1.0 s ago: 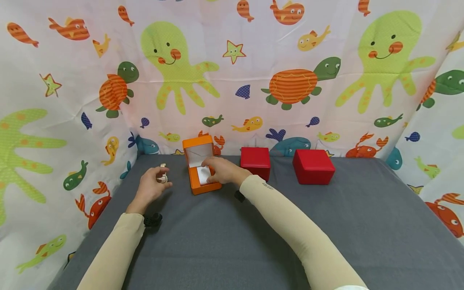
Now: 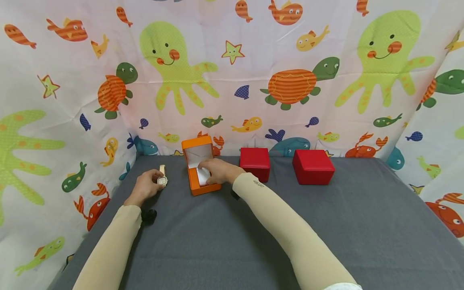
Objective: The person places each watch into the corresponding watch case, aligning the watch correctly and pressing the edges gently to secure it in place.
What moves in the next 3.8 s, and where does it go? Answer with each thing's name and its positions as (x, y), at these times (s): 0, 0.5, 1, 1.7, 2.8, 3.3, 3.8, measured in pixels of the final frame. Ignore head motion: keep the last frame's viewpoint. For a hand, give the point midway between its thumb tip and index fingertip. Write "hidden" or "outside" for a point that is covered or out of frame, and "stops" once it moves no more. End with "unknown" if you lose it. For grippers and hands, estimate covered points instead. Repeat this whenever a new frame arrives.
gold watch with cream strap: (162, 180) (165, 180) (175, 179) (212, 168) (225, 182) (226, 182) (230, 181)
white watch cushion: (203, 176) (204, 173) (211, 177) (228, 176) (236, 182) (236, 180) (236, 177)
left hand: (167, 180) (170, 180) (179, 177) (212, 172) (228, 180) stops
right hand: (204, 176) (204, 174) (212, 177) (231, 174) (240, 179) stops

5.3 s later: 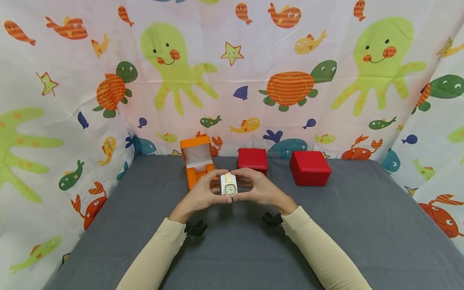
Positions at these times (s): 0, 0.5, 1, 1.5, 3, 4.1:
gold watch with cream strap: (230, 188) (230, 187) (227, 185) (225, 184) (206, 174) (200, 172)
white watch cushion: (228, 185) (229, 184) (227, 185) (227, 188) (207, 178) (202, 175)
left hand: (232, 184) (235, 187) (233, 185) (230, 183) (206, 177) (202, 175)
right hand: (235, 184) (235, 183) (232, 185) (230, 186) (212, 177) (206, 174)

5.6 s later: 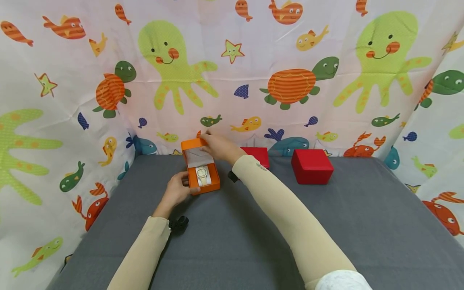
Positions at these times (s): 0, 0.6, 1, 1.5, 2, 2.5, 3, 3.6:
left hand: (197, 180) (197, 180) (196, 181) (196, 180) (196, 181) (194, 178) (194, 173) (193, 164)
right hand: (202, 144) (206, 153) (208, 168) (210, 178) (213, 176) (219, 173) (219, 171) (216, 164)

